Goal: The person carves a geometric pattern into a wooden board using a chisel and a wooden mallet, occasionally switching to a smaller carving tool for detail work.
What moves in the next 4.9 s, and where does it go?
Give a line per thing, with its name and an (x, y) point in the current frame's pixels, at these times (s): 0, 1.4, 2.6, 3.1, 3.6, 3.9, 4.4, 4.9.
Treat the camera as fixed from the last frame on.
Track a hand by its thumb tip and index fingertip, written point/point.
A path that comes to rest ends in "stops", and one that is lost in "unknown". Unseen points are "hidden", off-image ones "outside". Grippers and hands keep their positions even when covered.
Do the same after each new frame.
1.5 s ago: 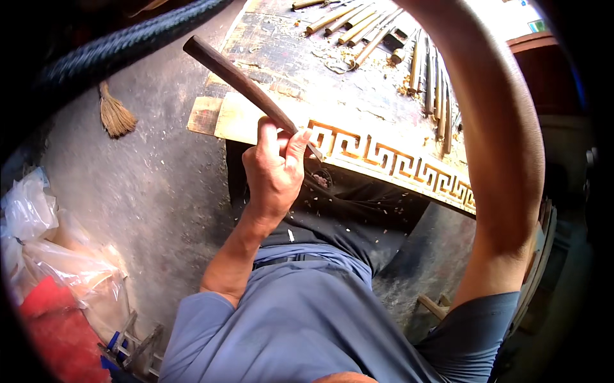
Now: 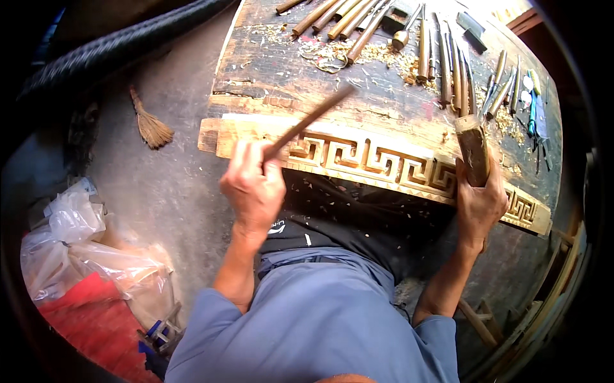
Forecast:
long chisel with dark wooden handle: (299, 128) (196, 111) (189, 105) (183, 120) (229, 122) (273, 133) (427, 214) outside
wooden mallet: (473, 153) (461, 176) (442, 184) (431, 169) (451, 171) (475, 177) (500, 206) (487, 196)
wooden board carved with geometric pattern: (384, 163) (414, 171) (427, 159) (384, 159) (391, 162) (416, 170) (431, 173) (431, 173)
left hand: (270, 152)/(270, 149) (198, 128)/(191, 126) (195, 116)/(202, 120) (203, 135)/(197, 132) (239, 142)/(231, 134) (276, 153)/(257, 138) (387, 211)/(392, 198) outside
right hand: (462, 160)/(486, 142) (452, 174)/(478, 150) (438, 171)/(452, 152) (439, 166)/(450, 143) (437, 168)/(470, 149) (460, 173)/(495, 162) (479, 203)/(502, 198) (470, 197)/(487, 191)

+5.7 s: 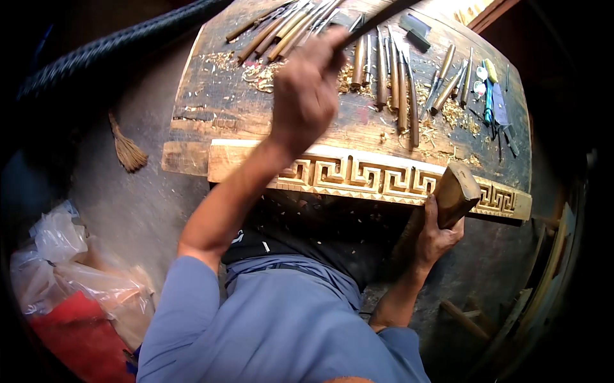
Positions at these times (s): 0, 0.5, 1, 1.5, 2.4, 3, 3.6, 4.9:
long chisel with dark wooden handle: (353, 36) (403, 234) (399, 216) (396, 217) (397, 224) (396, 221) (395, 218) (394, 225)
wooden mallet: (451, 201) (458, 220) (467, 234) (470, 239) (467, 245) (471, 249) (475, 258) (480, 256)
left hand: (336, 54)/(345, 41) (392, 239)/(397, 217) (390, 223)/(393, 201) (387, 225)/(389, 205) (389, 229)/(385, 215) (388, 229)/(383, 214) (386, 227)/(384, 210) (388, 234)/(384, 215)
right hand: (433, 196)/(445, 189) (438, 218)/(443, 216) (451, 224)/(459, 220) (457, 232)/(462, 225) (458, 234)/(464, 231) (459, 239)/(468, 233) (461, 246)/(482, 240) (462, 247)/(477, 239)

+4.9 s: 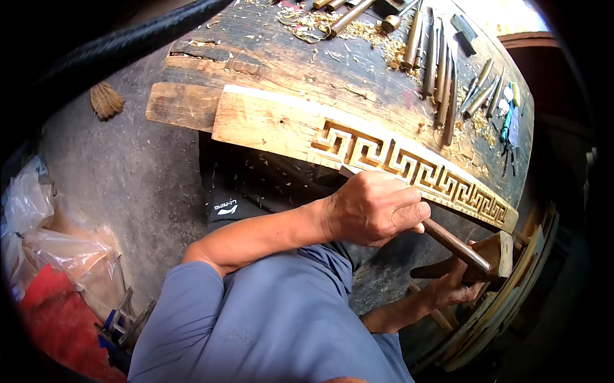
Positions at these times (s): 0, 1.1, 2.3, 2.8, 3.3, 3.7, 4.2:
long chisel with dark wooden handle: (427, 224) (427, 215) (313, 59) (222, 141) stops
wooden mallet: (480, 262) (483, 270) (470, 223) (448, 140) (315, 56) (175, 44) (69, 122)
left hand: (418, 231)/(420, 213) (414, 219)/(420, 204) (322, 124)/(318, 98) (279, 148)/(266, 134) (289, 148)/(273, 132) stops
right hand: (467, 250)/(478, 245) (468, 252)/(485, 252) (448, 213)/(464, 209) (410, 151)/(454, 122) (322, 85)/(335, 27) (231, 27)/(221, 0) (111, 35)/(63, 57)

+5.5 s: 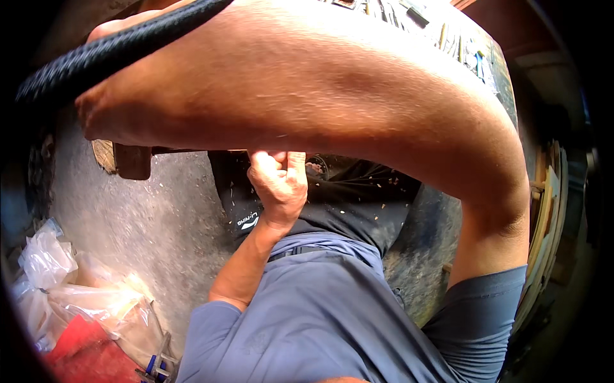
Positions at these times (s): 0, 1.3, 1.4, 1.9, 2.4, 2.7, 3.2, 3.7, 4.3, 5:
long chisel with dark wooden handle: (206, 150) (233, 145) (234, 152) (241, 187) (249, 220) (254, 239) (310, 244) (432, 211) (432, 153) (429, 135)
wooden mallet: (132, 160) (106, 157) (136, 163) (141, 192) (98, 228) (138, 178) (456, 109) (466, 150) (475, 154) (497, 154)
left hand: (306, 141)/(288, 139) (305, 142)/(284, 135) (301, 145)/(282, 138) (310, 171)/(291, 150) (311, 193)/(300, 165) (325, 186)/(322, 169) (347, 200)/(332, 192) (401, 205)/(415, 195) (418, 162)/(425, 139) (412, 145)/(420, 119)
right hand: (160, 99)/(124, 108) (187, 140)/(163, 132) (183, 143)/(161, 135) (166, 155)/(150, 142) (113, 182)/(102, 168) (174, 131)/(139, 120) (435, 121)/(449, 97) (452, 155)/(456, 145) (466, 159)/(464, 151) (485, 150)/(490, 141)

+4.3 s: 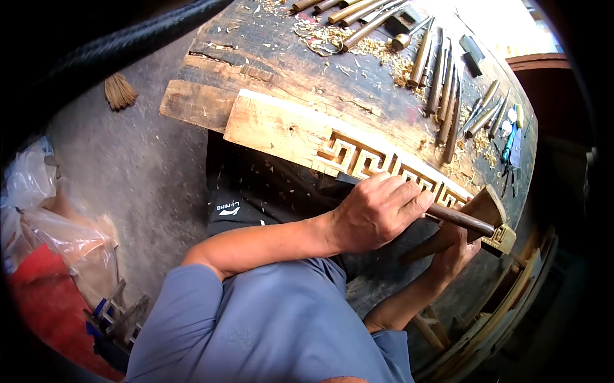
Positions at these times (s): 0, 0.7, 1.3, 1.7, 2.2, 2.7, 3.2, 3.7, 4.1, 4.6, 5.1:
long chisel with dark wooden handle: (430, 209) (434, 191) (431, 188) (431, 188) (432, 210) (432, 201) (429, 199) (426, 198) (412, 241) (223, 114) (228, 117)
wooden mallet: (472, 218) (493, 227) (507, 223) (502, 217) (482, 227) (487, 232) (500, 227) (497, 229) (476, 213) (466, 202) (465, 157)
left hand: (413, 211)/(429, 193) (414, 194)/(432, 172) (420, 194)/(429, 170) (419, 196)/(430, 170) (420, 215)/(431, 193) (421, 211)/(432, 184) (419, 206)/(428, 181) (416, 205)/(427, 180) (388, 235)/(410, 222) (298, 131)/(293, 112) (293, 146)/(284, 132)
right hand: (461, 220)/(462, 211) (482, 219)/(491, 211) (490, 206)/(516, 201) (483, 209)/(503, 203) (471, 222)/(479, 218) (474, 224)/(491, 217) (484, 218)/(508, 214) (482, 221)/(502, 217) (459, 210)/(473, 204) (451, 199)/(462, 191) (437, 160)/(463, 146)

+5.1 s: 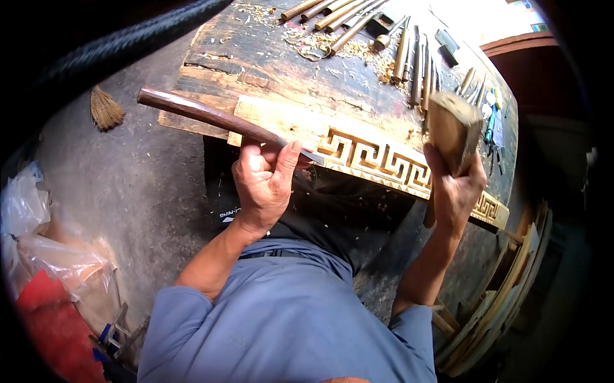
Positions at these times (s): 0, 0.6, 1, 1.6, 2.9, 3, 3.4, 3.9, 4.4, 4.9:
long chisel with dark wooden handle: (230, 123) (239, 123) (246, 118) (250, 110) (250, 107) (251, 109) (243, 111) (255, 108) (268, 99) (391, 236)
wooden mallet: (451, 139) (364, 47) (274, 29) (136, 80) (145, 88) (107, 103) (112, 89) (122, 67) (174, 35) (480, 149)
left hand: (294, 145)/(283, 133) (301, 146)/(291, 133) (304, 147)/(292, 130) (308, 146)/(299, 135) (308, 141)/(297, 126) (308, 142)/(296, 127) (306, 141)/(293, 128) (313, 142)/(299, 128) (321, 143)/(309, 132) (360, 240)/(373, 232)
right hand: (426, 145)/(448, 129) (338, 69)/(359, 27) (259, 9)/(268, 4) (210, 2)/(188, 7) (173, 29)/(159, 15) (175, 31)/(161, 14) (181, 35)/(166, 10) (196, 31)/outside (304, 22)/outside (467, 150)/(470, 137)

